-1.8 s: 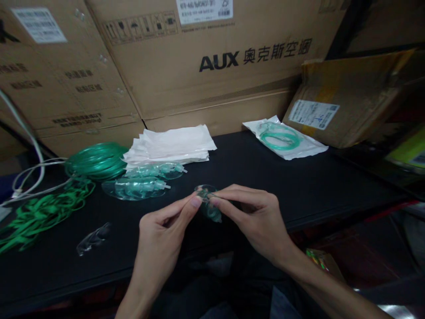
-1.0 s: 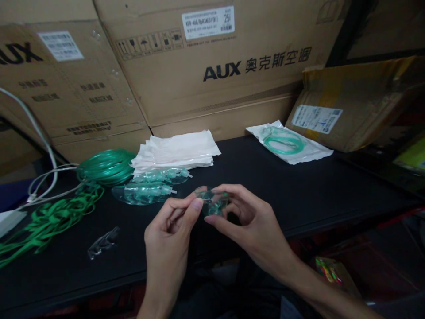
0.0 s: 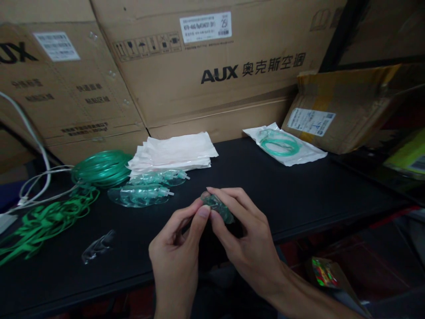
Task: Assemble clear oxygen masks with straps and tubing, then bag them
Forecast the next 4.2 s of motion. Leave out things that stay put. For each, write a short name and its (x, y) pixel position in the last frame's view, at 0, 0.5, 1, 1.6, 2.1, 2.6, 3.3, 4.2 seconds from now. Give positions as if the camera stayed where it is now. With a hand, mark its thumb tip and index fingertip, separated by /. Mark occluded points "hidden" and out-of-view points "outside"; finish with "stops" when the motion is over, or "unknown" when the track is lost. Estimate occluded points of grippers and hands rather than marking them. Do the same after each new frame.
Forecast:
left hand: (206, 207)/(204, 203) (204, 206)/(199, 196) (201, 202)/(197, 194) (199, 200)/(199, 199) (199, 200)/(200, 201) (200, 198)/(200, 199) (202, 199)/(198, 192) (205, 199)/(205, 198)
right hand: (214, 211)/(205, 192) (215, 210)/(212, 199) (213, 206)/(201, 194) (212, 204)/(204, 189) (213, 200)/(209, 196) (209, 203)/(206, 205) (209, 203)/(209, 200) (214, 209)/(219, 197)

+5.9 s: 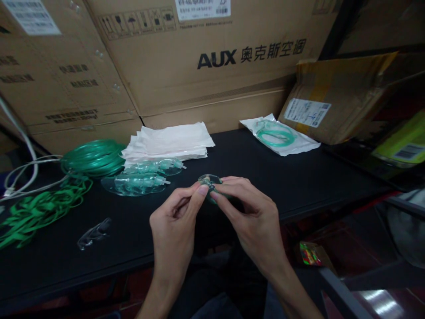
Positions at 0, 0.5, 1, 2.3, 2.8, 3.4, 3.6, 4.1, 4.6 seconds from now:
clear green oxygen mask: (210, 187) (213, 194) (215, 190) (204, 197) (210, 197) (205, 197) (204, 196) (211, 199) (207, 201)
left hand: (205, 188)/(206, 189) (206, 187)/(200, 178) (206, 191)/(211, 197) (191, 198)/(195, 202) (200, 200)/(201, 205) (195, 202)/(197, 214) (195, 199)/(195, 198) (202, 203)/(212, 196) (197, 201)/(208, 194)
right hand: (215, 194)/(208, 192) (214, 195)/(211, 190) (216, 183)/(210, 182) (210, 209)/(199, 184) (218, 201)/(202, 190) (217, 204)/(202, 191) (216, 206)/(202, 192) (218, 202)/(202, 194) (212, 200)/(194, 195)

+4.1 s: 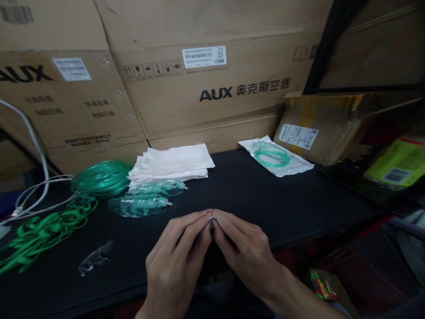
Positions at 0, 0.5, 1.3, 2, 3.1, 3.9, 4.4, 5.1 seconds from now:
clear green oxygen mask: (211, 223) (208, 225) (201, 225) (211, 211) (216, 215) (216, 215) (219, 209) (235, 187)
green elastic strap: hidden hidden hidden hidden hidden (48, 221) (113, 219) (201, 216)
left hand: (203, 227)/(212, 221) (198, 225)/(209, 218) (194, 221)/(199, 208) (178, 224)/(177, 199) (80, 217)/(78, 216) (50, 200)/(47, 196) unknown
right hand: (218, 227)/(203, 219) (212, 224)/(196, 219) (206, 248)/(199, 202) (212, 222)/(211, 199) (215, 228)/(212, 205) (216, 229)/(211, 207) (216, 223)/(215, 197) (231, 192)/(233, 178)

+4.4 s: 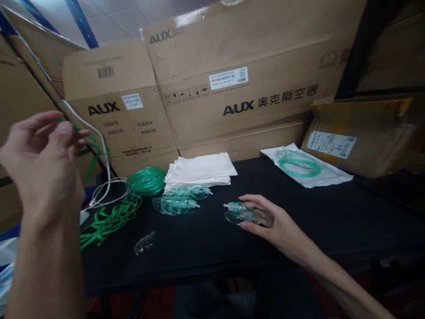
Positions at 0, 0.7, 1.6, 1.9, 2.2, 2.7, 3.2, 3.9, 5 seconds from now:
clear green oxygen mask: (243, 214) (258, 194) (249, 208) (243, 229) (242, 232) (239, 217) (241, 214) (242, 214) (236, 213)
green elastic strap: (157, 213) (226, 218) (216, 226) (213, 229) (215, 230) (224, 232) (231, 235) (235, 238) (236, 236)
right hand: (241, 226)/(239, 202) (255, 199)/(256, 186) (246, 218)/(243, 202) (241, 243)/(236, 219) (238, 244)/(233, 225) (239, 228)/(235, 211) (243, 225)/(242, 205) (241, 236)/(248, 209) (244, 227)/(239, 222)

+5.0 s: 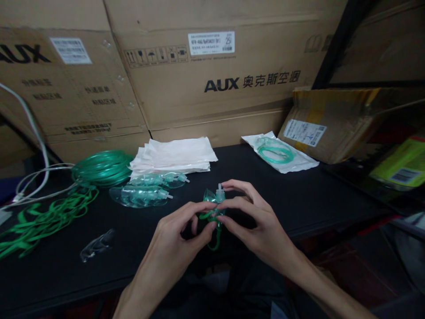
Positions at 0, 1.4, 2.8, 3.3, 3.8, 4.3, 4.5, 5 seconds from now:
clear green oxygen mask: (214, 201) (209, 200) (227, 201) (218, 212) (218, 220) (218, 223) (219, 217) (212, 210)
green elastic strap: (212, 227) (203, 233) (174, 210) (205, 207) (193, 204) (192, 204) (192, 202) (190, 209)
left hand: (210, 222)/(216, 207) (199, 219)/(202, 210) (117, 195)/(119, 198) (193, 211)/(200, 204) (201, 213)/(204, 215) (201, 213)/(202, 215) (201, 213)/(201, 217) (207, 215)/(197, 207)
right hand: (222, 216)/(217, 212) (221, 214)/(226, 192) (218, 219)/(222, 191) (216, 229)/(207, 198) (215, 241)/(204, 206) (214, 243)/(203, 208) (216, 232)/(203, 207) (227, 234)/(203, 206)

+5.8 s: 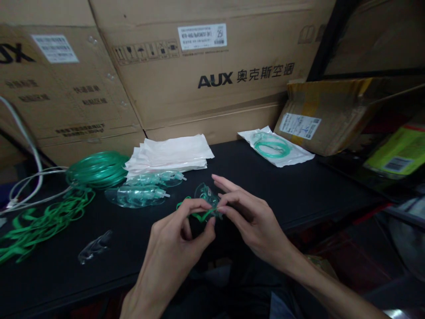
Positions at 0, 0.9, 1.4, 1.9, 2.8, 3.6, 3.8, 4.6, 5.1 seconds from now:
clear green oxygen mask: (209, 199) (215, 198) (224, 190) (210, 216) (203, 238) (211, 215) (211, 214) (214, 195) (214, 206)
green elastic strap: (199, 214) (202, 208) (179, 198) (190, 214) (179, 259) (191, 237) (191, 237) (203, 213) (203, 223)
left hand: (206, 220)/(208, 210) (206, 217)/(195, 205) (147, 211)/(146, 202) (186, 220)/(200, 201) (195, 226)/(200, 230) (191, 214)/(193, 210) (192, 215)/(200, 209) (200, 209)/(200, 197) (208, 204)/(203, 204)
right hand: (221, 209)/(218, 214) (216, 210)/(216, 182) (222, 201)/(221, 181) (212, 221)/(202, 200) (208, 245)/(198, 226) (211, 227)/(204, 210) (213, 221)/(205, 204) (215, 220)/(208, 180) (214, 246)/(205, 189)

